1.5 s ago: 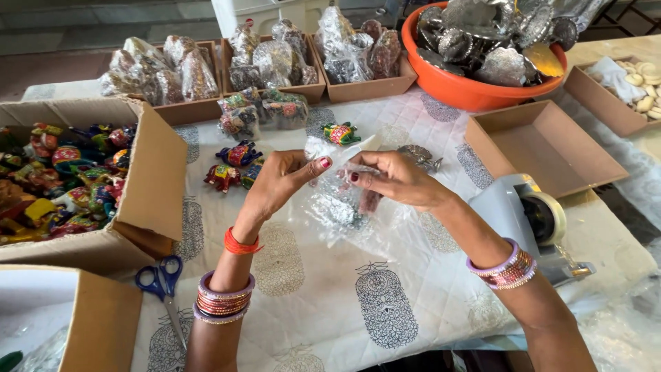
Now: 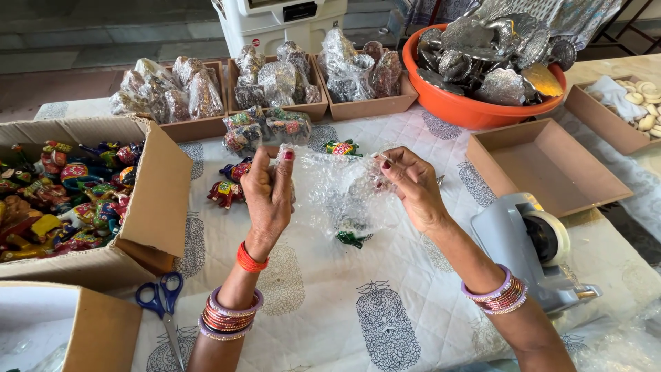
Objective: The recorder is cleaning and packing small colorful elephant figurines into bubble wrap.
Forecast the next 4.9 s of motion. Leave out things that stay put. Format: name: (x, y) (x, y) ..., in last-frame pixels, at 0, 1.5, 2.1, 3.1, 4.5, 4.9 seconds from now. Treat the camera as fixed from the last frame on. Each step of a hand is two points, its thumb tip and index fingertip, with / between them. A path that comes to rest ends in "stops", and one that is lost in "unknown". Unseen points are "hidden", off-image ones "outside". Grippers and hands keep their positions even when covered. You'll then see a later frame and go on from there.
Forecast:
clear bubble wrap sheet: (339, 192) (331, 217) (360, 231) (376, 221) (370, 216) (336, 201)
dark green painted elephant figurine: (351, 230) (354, 232) (364, 228) (368, 213) (359, 202) (331, 196)
left hand: (289, 154)/(288, 162) (313, 182)/(321, 185) (336, 185)/(343, 184) (353, 188)/(338, 179) (366, 197)/(352, 175) (323, 189)/(329, 158)
right hand: (385, 168)/(380, 164) (367, 227)/(367, 208) (349, 244)/(356, 211) (372, 213)/(366, 197) (356, 226)/(367, 195) (385, 208)/(393, 182)

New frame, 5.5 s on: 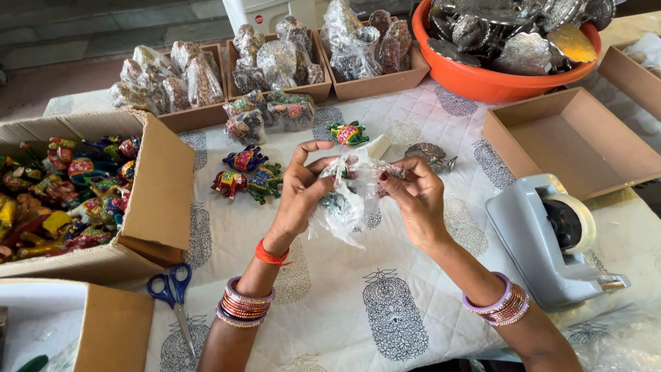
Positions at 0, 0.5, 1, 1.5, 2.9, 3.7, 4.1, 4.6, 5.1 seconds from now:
clear bubble wrap sheet: (349, 194) (353, 175) (362, 185) (363, 181) (352, 167) (366, 165) (367, 169) (364, 169) (352, 172)
dark green painted elephant figurine: (336, 192) (339, 179) (348, 183) (350, 178) (337, 175) (349, 179) (350, 181) (351, 180) (344, 177)
left hand: (332, 182)/(332, 145) (338, 174)/(325, 141) (337, 171)/(346, 156) (362, 191)/(354, 153) (355, 185)/(336, 158) (367, 193)/(347, 162) (367, 196)/(351, 163) (368, 195)/(349, 157) (366, 190)/(345, 154)
right hand: (385, 181)/(390, 173) (347, 226)/(387, 152) (361, 202)/(391, 144) (371, 196)/(399, 144) (356, 192)/(378, 157) (373, 177)/(401, 126) (372, 180)/(403, 124) (375, 179)/(407, 130) (370, 193)/(391, 149)

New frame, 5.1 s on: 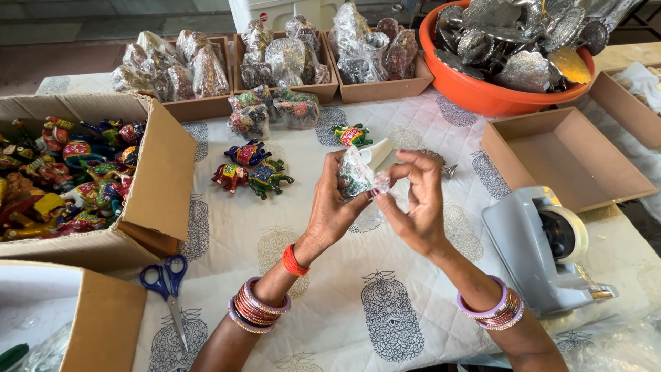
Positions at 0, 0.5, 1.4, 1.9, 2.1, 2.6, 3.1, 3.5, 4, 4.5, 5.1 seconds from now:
clear bubble wrap sheet: (360, 174) (376, 172) (376, 175) (372, 169) (375, 169) (374, 169) (371, 186) (375, 190) (375, 194) (382, 202) (385, 206)
dark green painted elephant figurine: (352, 178) (358, 180) (362, 185) (356, 179) (356, 179) (358, 179) (363, 190) (364, 192) (365, 198) (373, 204) (376, 208)
left hand: (373, 192)/(354, 155) (376, 195)/(358, 157) (375, 202)/(366, 158) (368, 196)/(354, 154) (368, 195)/(352, 153) (363, 197)/(357, 151) (373, 205)/(366, 172) (378, 206)/(373, 171) (378, 212)/(378, 181) (385, 219)/(384, 184) (384, 223)/(398, 184)
right hand: (378, 195)/(403, 153) (402, 167)/(420, 139) (393, 177)/(382, 161) (391, 194)/(394, 186) (390, 202)/(391, 185) (380, 203)/(393, 186) (400, 203)/(411, 197) (405, 200)/(414, 198) (407, 202)/(416, 200) (408, 191)/(412, 193) (409, 188)/(417, 192)

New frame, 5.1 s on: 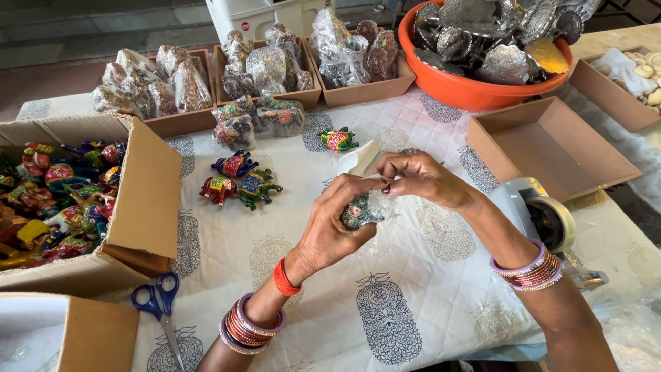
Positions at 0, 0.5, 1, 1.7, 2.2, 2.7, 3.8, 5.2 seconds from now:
clear bubble wrap sheet: (368, 209) (365, 217) (364, 218) (358, 240) (357, 249) (340, 216) (335, 203) (338, 209)
dark green painted elephant figurine: (358, 211) (351, 211) (348, 211) (351, 230) (350, 231) (327, 198) (329, 192) (325, 191)
left hand: (368, 225)/(378, 186) (364, 224)/(356, 186) (363, 225)/(353, 188) (365, 243)/(363, 210) (364, 251)/(360, 181) (338, 216)/(318, 145) (314, 190)/(323, 147) (339, 195)/(306, 154)
right hand: (390, 189)/(399, 192) (402, 175)/(391, 184) (392, 197)/(389, 196) (371, 219)/(355, 213) (368, 246)/(335, 220) (359, 229)/(337, 196) (375, 185)/(371, 182) (351, 201)/(352, 196)

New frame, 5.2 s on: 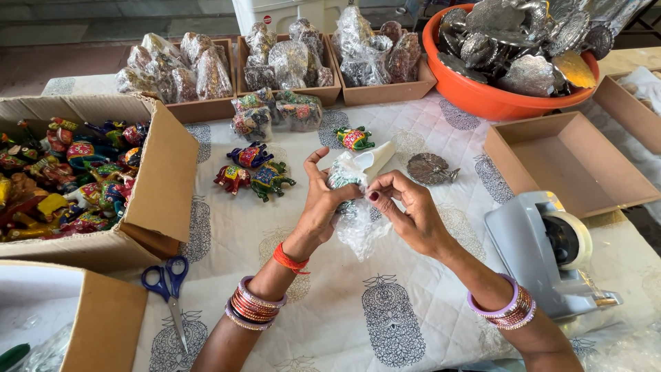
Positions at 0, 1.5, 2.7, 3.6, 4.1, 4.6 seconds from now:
clear bubble wrap sheet: (357, 207) (359, 190) (364, 193) (374, 221) (373, 222) (367, 213)
dark green painted elephant figurine: (345, 188) (351, 180) (353, 188) (363, 208) (363, 210) (360, 202)
left hand: (359, 192)/(328, 149) (358, 191)/(337, 146) (335, 162)/(347, 149) (359, 174)/(371, 171) (359, 176)/(374, 177) (347, 167)/(369, 171)
right hand: (372, 199)/(373, 195) (377, 198)/(374, 185) (408, 189)/(377, 173) (382, 205)/(376, 194) (375, 202)/(375, 190) (378, 203)/(379, 175)

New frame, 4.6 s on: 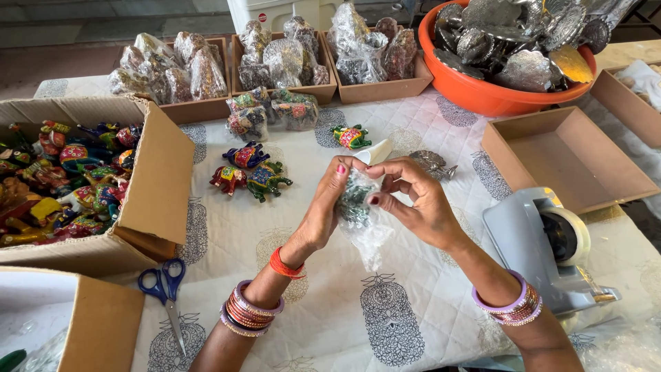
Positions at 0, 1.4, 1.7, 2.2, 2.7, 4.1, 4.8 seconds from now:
clear bubble wrap sheet: (362, 212) (306, 199) (309, 202) (309, 200) (314, 200) (353, 184) (358, 191)
dark green painted elephant figurine: (354, 202) (318, 190) (322, 189) (311, 190) (311, 191) (338, 173) (345, 178)
left hand: (340, 166)/(362, 169) (294, 152)/(329, 155) (299, 153)/(333, 160) (288, 151)/(309, 154) (284, 155)/(306, 151) (356, 200)/(328, 136) (351, 192)/(339, 149)
right hand: (372, 202)/(373, 174) (335, 215)/(338, 193) (331, 215)/(334, 197) (339, 217)/(336, 210) (348, 227)/(360, 197) (380, 193)/(387, 158) (383, 191)/(390, 163)

